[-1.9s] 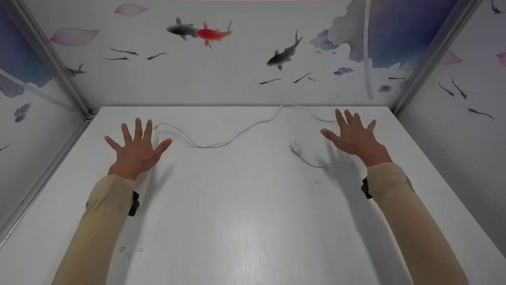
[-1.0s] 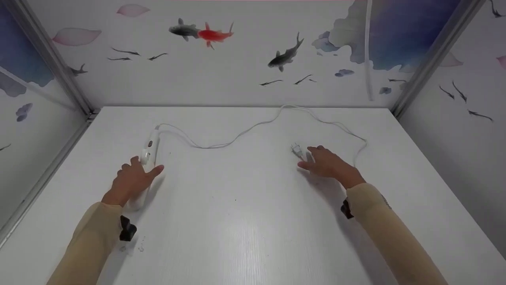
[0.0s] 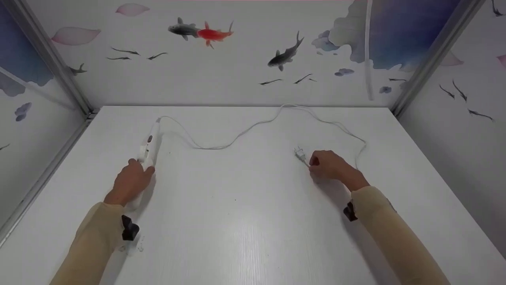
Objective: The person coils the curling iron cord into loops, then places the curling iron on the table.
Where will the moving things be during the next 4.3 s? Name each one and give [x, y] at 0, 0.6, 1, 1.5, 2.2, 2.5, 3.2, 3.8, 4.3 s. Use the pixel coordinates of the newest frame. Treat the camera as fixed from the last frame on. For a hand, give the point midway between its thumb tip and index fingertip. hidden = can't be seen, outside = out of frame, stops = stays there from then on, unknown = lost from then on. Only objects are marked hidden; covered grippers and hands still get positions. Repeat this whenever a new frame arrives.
white curling iron with cord: [148, 157] [154, 148] [172, 145] [200, 137] [234, 122] [236, 130] [234, 133] stops
left hand: [150, 170] [158, 161] [174, 157] [197, 145] [230, 132] [229, 138] [229, 142] stops
right hand: [314, 167] [334, 171] [351, 178] [372, 180] [386, 183] [386, 183] [331, 161] [270, 160] [275, 165]

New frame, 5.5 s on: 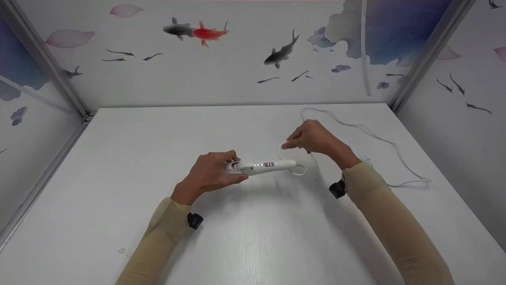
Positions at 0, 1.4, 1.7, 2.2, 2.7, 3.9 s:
right hand: [288, 148] [280, 189] [286, 187] [289, 166] [281, 152] [276, 178]

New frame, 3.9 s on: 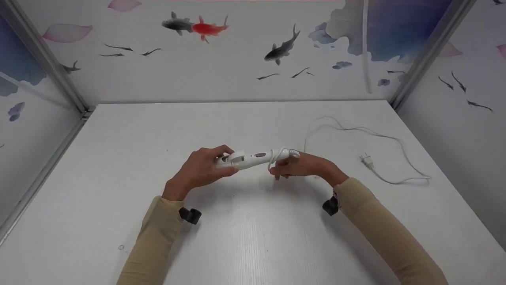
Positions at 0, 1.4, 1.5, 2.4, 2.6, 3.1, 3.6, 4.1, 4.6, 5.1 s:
white curling iron with cord: [245, 160] [239, 156] [236, 155] [241, 160] [246, 166] [244, 163] [235, 157] [235, 154] [235, 151] [241, 161]
left hand: [240, 165] [234, 160] [232, 158] [236, 164] [241, 169] [239, 166] [230, 160] [231, 157] [231, 155] [235, 163]
right hand: [276, 175] [270, 160] [267, 163] [278, 157] [277, 157] [265, 149] [258, 162] [267, 170] [277, 168] [273, 145]

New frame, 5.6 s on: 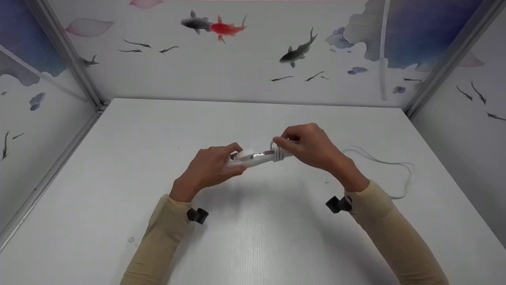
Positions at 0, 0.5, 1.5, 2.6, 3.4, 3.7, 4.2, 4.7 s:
white curling iron with cord: [252, 159] [246, 153] [249, 158] [262, 178] [251, 160] [249, 157] [247, 153] [247, 151]
left hand: [247, 162] [240, 155] [245, 161] [256, 181] [246, 163] [244, 160] [242, 157] [243, 155]
right hand: [281, 147] [281, 164] [268, 167] [283, 159] [278, 162] [275, 168] [273, 175] [277, 176]

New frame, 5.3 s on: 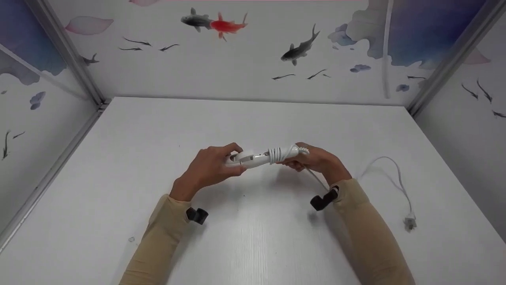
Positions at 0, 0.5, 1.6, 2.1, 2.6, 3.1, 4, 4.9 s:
white curling iron with cord: [253, 160] [256, 166] [246, 148] [248, 151] [253, 158] [259, 169] [252, 160] [247, 154]
left hand: [247, 162] [251, 168] [241, 154] [243, 155] [248, 162] [254, 173] [246, 163] [244, 158]
right hand: [283, 163] [276, 152] [269, 160] [274, 169] [275, 161] [275, 148] [271, 151] [272, 164]

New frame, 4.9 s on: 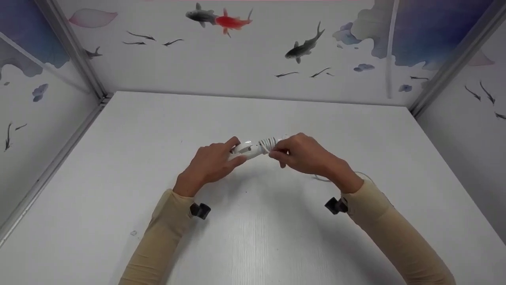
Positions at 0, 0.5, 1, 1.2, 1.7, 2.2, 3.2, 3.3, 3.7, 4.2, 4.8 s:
white curling iron with cord: [250, 150] [251, 150] [256, 157] [258, 163] [259, 166] [254, 159] [242, 144] [244, 145] [248, 149] [257, 169] [251, 159]
left hand: [247, 155] [248, 154] [252, 160] [254, 165] [253, 169] [249, 161] [241, 148] [242, 149] [244, 153] [253, 172] [247, 164]
right hand: [275, 161] [273, 176] [278, 162] [274, 157] [272, 150] [269, 151] [272, 175] [271, 173] [266, 159] [273, 160] [264, 154]

